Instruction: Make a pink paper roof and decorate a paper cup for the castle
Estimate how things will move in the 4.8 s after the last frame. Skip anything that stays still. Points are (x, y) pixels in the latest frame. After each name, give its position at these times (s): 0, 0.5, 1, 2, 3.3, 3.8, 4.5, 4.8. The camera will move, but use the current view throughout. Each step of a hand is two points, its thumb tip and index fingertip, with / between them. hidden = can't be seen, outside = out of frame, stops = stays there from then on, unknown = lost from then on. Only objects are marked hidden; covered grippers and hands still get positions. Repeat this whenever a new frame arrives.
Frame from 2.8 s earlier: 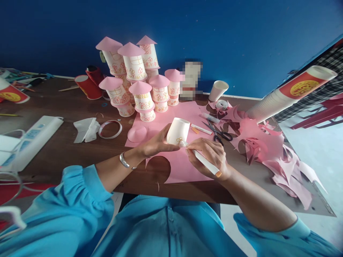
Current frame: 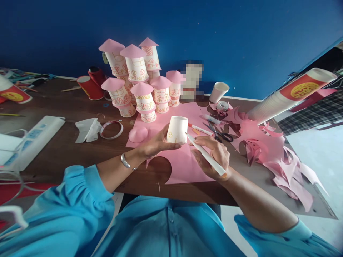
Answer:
right hand: (193, 149)/(193, 143) (192, 149)/(191, 151) (190, 150)/(189, 152) (191, 149)/(190, 151) (190, 151)/(188, 152) (191, 148)/(190, 150) stops

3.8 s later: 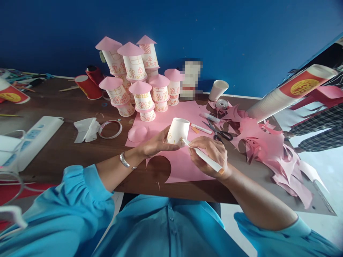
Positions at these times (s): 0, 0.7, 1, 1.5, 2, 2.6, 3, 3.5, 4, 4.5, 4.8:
white marker with orange end: (204, 156) (204, 157) (205, 155) (205, 155) (203, 156) (205, 156) (203, 156) (203, 157) (212, 148) (204, 151) (204, 151)
right hand: (190, 147)/(189, 149) (191, 147)/(190, 149) (192, 146)/(190, 148) (193, 145)/(191, 149) (192, 146)/(190, 149) (193, 146)/(191, 149) (192, 147)/(191, 150) (190, 147)/(189, 150) (200, 143)/(199, 137) (192, 145)/(188, 139) (191, 148)/(189, 140)

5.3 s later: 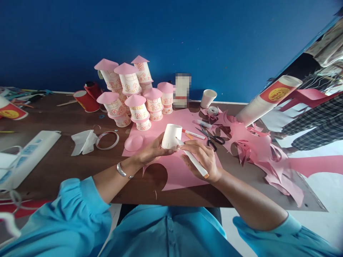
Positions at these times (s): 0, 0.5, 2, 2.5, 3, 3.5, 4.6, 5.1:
right hand: (182, 154)/(179, 148) (182, 156)/(179, 147) (186, 152)/(183, 155) stops

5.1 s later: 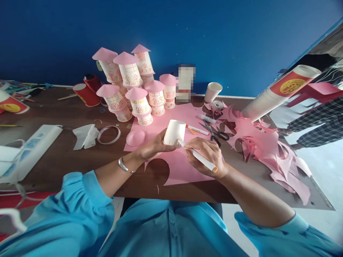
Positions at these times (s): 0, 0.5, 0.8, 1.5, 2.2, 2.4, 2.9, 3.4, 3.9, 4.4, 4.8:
white marker with orange end: (198, 156) (199, 156) (199, 155) (200, 154) (201, 155) (200, 154) (201, 156) (200, 157) (203, 150) (199, 151) (200, 153)
left hand: (177, 149)/(182, 133) (178, 149)/(182, 131) (176, 149)/(182, 131) (176, 148)/(182, 127) (175, 148)/(181, 127) (176, 147)/(182, 126) (177, 147)/(182, 127) (177, 148)/(182, 128) (173, 144)/(178, 131) (171, 143)/(179, 134) (172, 140)/(179, 131)
right hand: (187, 148)/(185, 150) (189, 148)/(186, 150) (188, 148)/(186, 150) (190, 145)/(187, 149) (190, 145)/(188, 149) (190, 145)/(188, 150) (190, 146)/(188, 151) (189, 147)/(187, 151) (193, 146)/(190, 141) (189, 148)/(184, 140) (189, 149)/(185, 140)

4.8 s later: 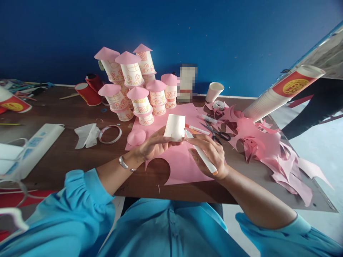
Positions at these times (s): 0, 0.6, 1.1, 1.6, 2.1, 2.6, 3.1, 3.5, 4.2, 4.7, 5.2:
left hand: (173, 140)/(180, 131) (171, 141)/(178, 133) (177, 145)/(178, 135) (177, 147)/(179, 131) (179, 147)/(181, 131) stops
right hand: (190, 149)/(187, 140) (196, 154)/(189, 140) (190, 150)/(188, 150) (190, 149)/(187, 151) (191, 149)/(187, 151) (190, 147)/(187, 149) (189, 148)/(186, 150) (187, 151)/(185, 154) (191, 149)/(186, 151) stops

